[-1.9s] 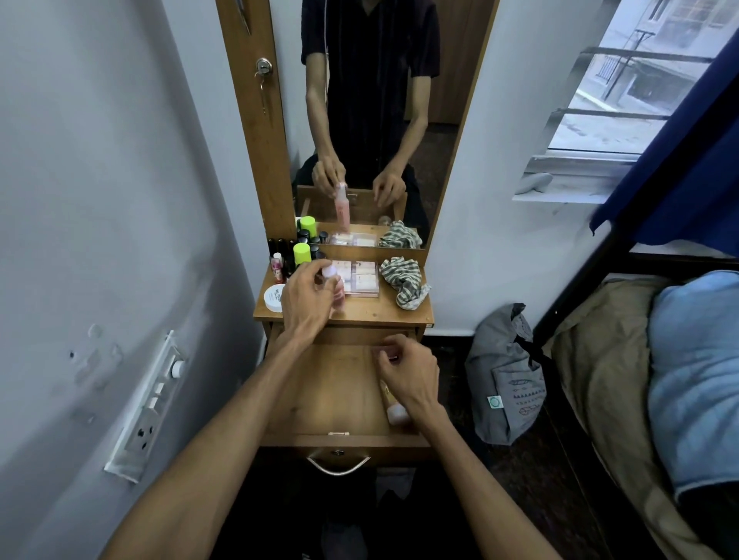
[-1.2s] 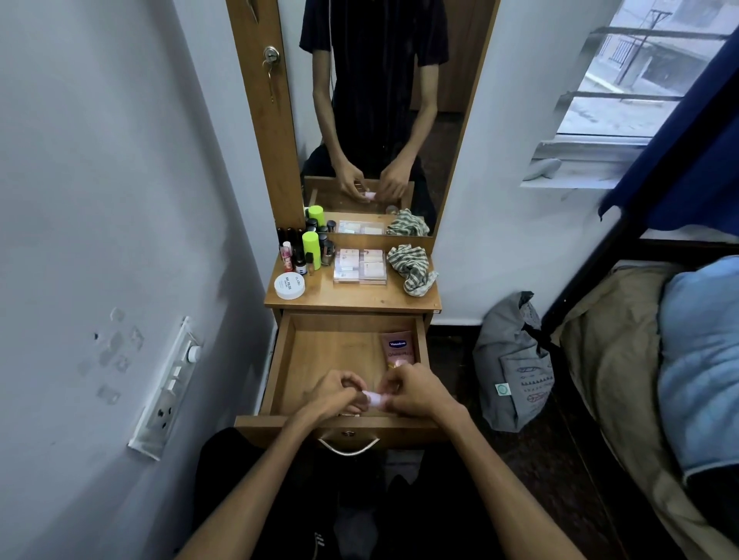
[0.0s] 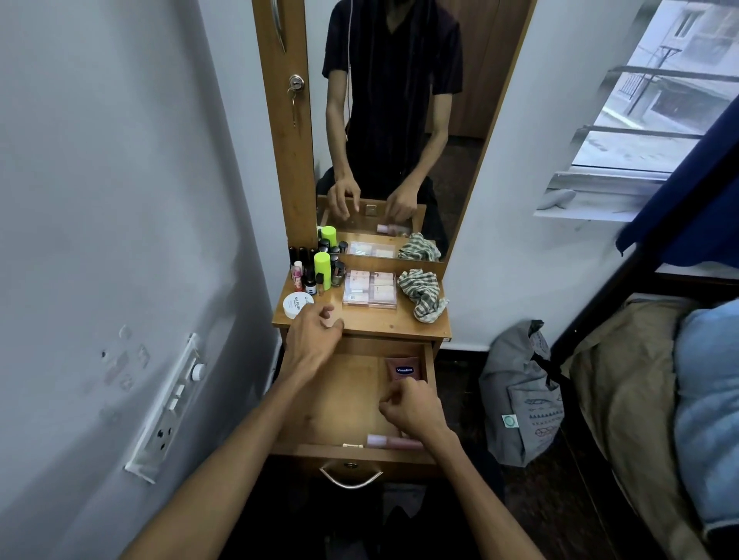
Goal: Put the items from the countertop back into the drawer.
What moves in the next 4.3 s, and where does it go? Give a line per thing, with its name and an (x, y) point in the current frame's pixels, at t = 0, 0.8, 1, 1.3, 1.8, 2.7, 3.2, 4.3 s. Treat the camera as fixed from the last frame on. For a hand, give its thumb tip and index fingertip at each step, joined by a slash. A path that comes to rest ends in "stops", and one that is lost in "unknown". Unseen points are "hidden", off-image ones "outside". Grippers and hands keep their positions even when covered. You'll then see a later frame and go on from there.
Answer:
clear pack of pink cosmetics: (369, 289) (371, 293) (373, 314) (366, 347) (361, 379) (359, 371) stops
round white jar: (298, 304) (298, 304) (298, 304) (298, 304) (298, 304) (298, 304) (297, 305) (364, 406)
left hand: (341, 321)/(332, 307) (362, 314)/(349, 295) (350, 317)/(342, 307) (336, 360)/(335, 346) (338, 390)/(338, 378) (342, 388)/(338, 379) (314, 319)/(288, 302) (375, 424)/(372, 384)
right hand: (386, 405)/(385, 407) (383, 314)/(394, 303) (386, 324)/(388, 325) (386, 362)/(388, 357) (374, 386)/(376, 384) (362, 389)/(363, 379) (373, 393)/(373, 384) (385, 392)/(387, 386)

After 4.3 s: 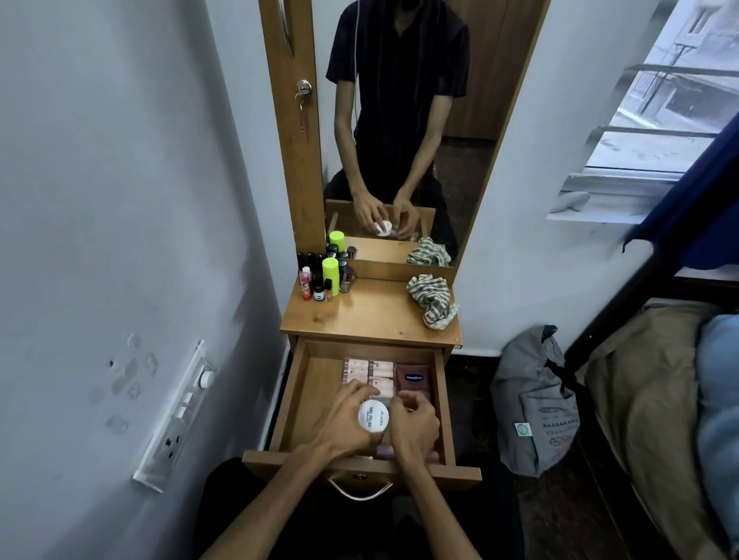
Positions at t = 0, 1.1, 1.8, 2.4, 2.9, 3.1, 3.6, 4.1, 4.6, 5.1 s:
red and pink lip balm: (305, 285) (305, 285) (300, 283) (295, 280) (339, 357) (361, 401) (362, 397) (312, 350) (311, 347) (309, 345)
left hand: (385, 434)/(381, 393) (343, 329)/(343, 325) (313, 283)/(302, 278) (308, 279)/(301, 277) (332, 347)/(332, 343) (356, 403)/(356, 397) (368, 404)/(370, 397) (313, 352)/(312, 351) (312, 353)/(306, 346) (308, 351)/(302, 355)
right hand: (395, 400)/(396, 394) (397, 402)/(393, 399) (392, 399)/(388, 399) (393, 398)/(389, 398) (399, 404)/(395, 393) (400, 411)/(398, 396) (396, 407)/(393, 395) (395, 400)/(390, 398) (369, 347)/(366, 341) (331, 289)/(341, 284)

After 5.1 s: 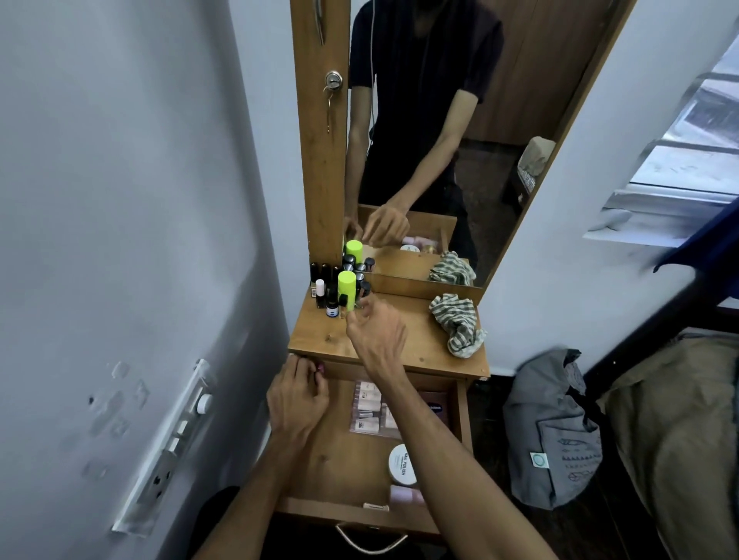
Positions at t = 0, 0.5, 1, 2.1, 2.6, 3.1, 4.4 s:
small black-capped nail polish: (343, 305) (343, 305) (348, 364) (327, 375) stops
neon green bottle: (346, 289) (346, 289) (346, 289) (346, 289) (346, 289) (346, 289) (350, 367)
left hand: (319, 375)/(311, 379) (314, 374)/(310, 372) (313, 386)/(312, 377) (312, 393)/(317, 374) (313, 395)/(319, 375) (315, 381)/(314, 372) (314, 391)/(313, 368)
right hand: (348, 308)/(358, 302) (336, 307)/(342, 295) (339, 363)/(342, 356) (317, 377)/(334, 368) unknown

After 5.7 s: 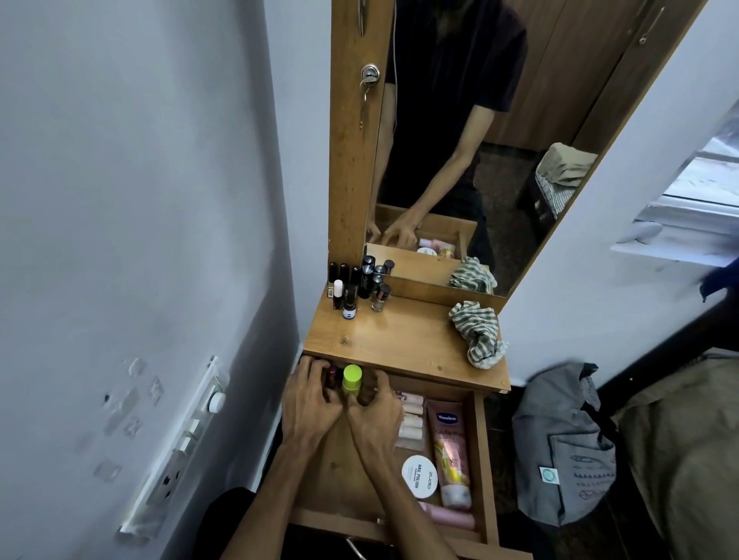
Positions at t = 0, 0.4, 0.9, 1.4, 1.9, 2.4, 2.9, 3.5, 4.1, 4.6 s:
glass bottle with grey cap: (381, 297) (381, 297) (388, 308) (365, 399) stops
small bottle with silver cap: (376, 284) (376, 284) (376, 284) (376, 284) (376, 284) (376, 284) (382, 285) (350, 386) (333, 381) (333, 380)
left hand: (331, 398)/(328, 373) (331, 399)/(330, 375) (331, 393)/(329, 372) (332, 402)/(330, 376) (331, 404)/(330, 375) (330, 398)/(331, 376) (331, 396)/(330, 374) (324, 380)/(329, 373) (317, 385)/(327, 372) (317, 384)/(326, 375)
right hand: (347, 389)/(363, 375) (381, 298)/(400, 291) (385, 306)/(391, 304) (359, 406)/(364, 401) (355, 404)/(366, 395) (379, 290)/(389, 283) (377, 288)/(388, 285) (345, 393)/(347, 381) (334, 386)/(333, 382) (336, 387)/(333, 368)

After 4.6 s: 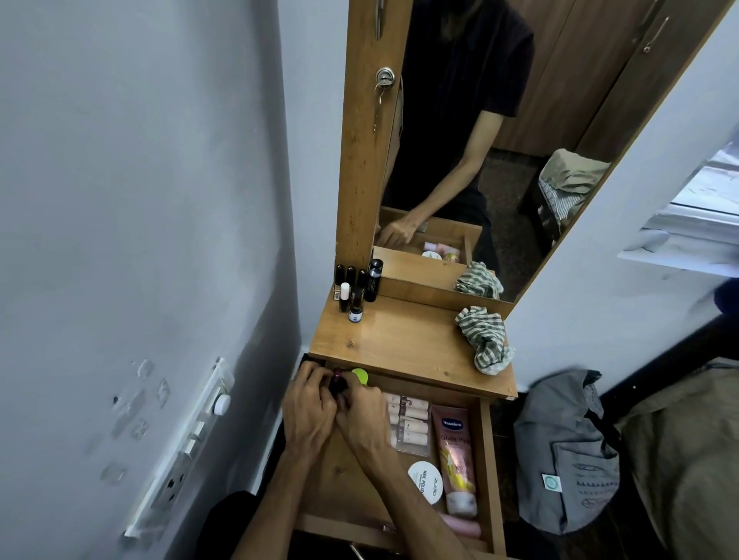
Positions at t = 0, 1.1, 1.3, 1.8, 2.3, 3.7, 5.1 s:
dark bottle with white label: (356, 309) (358, 351) (347, 400) stops
white-capped nail polish: (344, 297) (344, 297) (344, 297) (344, 297) (344, 292) (332, 399) (334, 397)
brown glitter nail polish: hidden (357, 298) (357, 298) (357, 298) (357, 298) (367, 393) hidden
left hand: (322, 389)/(331, 379) (325, 385)/(331, 378) (325, 384)/(331, 379) (319, 375)/(325, 363) (350, 292)/(346, 276) (333, 402)/(336, 393) (333, 337)/(334, 331)
right hand: (342, 392)/(339, 373) (362, 341)/(362, 338) (351, 388)/(352, 386) (352, 398)/(353, 392) (367, 327)/(366, 323) (368, 396)/(372, 390) (358, 353)/(354, 344)

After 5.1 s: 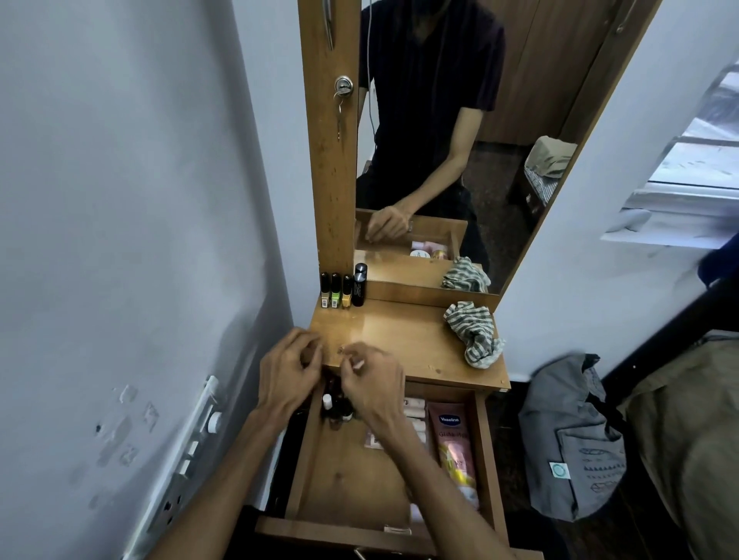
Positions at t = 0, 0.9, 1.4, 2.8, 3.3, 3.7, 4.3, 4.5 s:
tall black bottle: (359, 289) (365, 293) (373, 337) (338, 422) stops
slim pale nail polish with black cap: (324, 292) (321, 284) (313, 339) (316, 425) (314, 424) (324, 427) stops
left hand: (320, 345)/(321, 339) (322, 289)/(324, 277) (311, 334)/(312, 323) (321, 431)/(327, 416) (323, 428)/(327, 411) (322, 342)/(325, 336) (334, 285)/(334, 271) (337, 283)/(334, 274)
right hand: (347, 358)/(342, 350) (363, 291)/(371, 280) (373, 332)/(381, 320) (337, 433)/(337, 411) (335, 438)/(338, 403) (345, 356)/(344, 341) (345, 291)/(347, 275) (347, 290)/(350, 280)

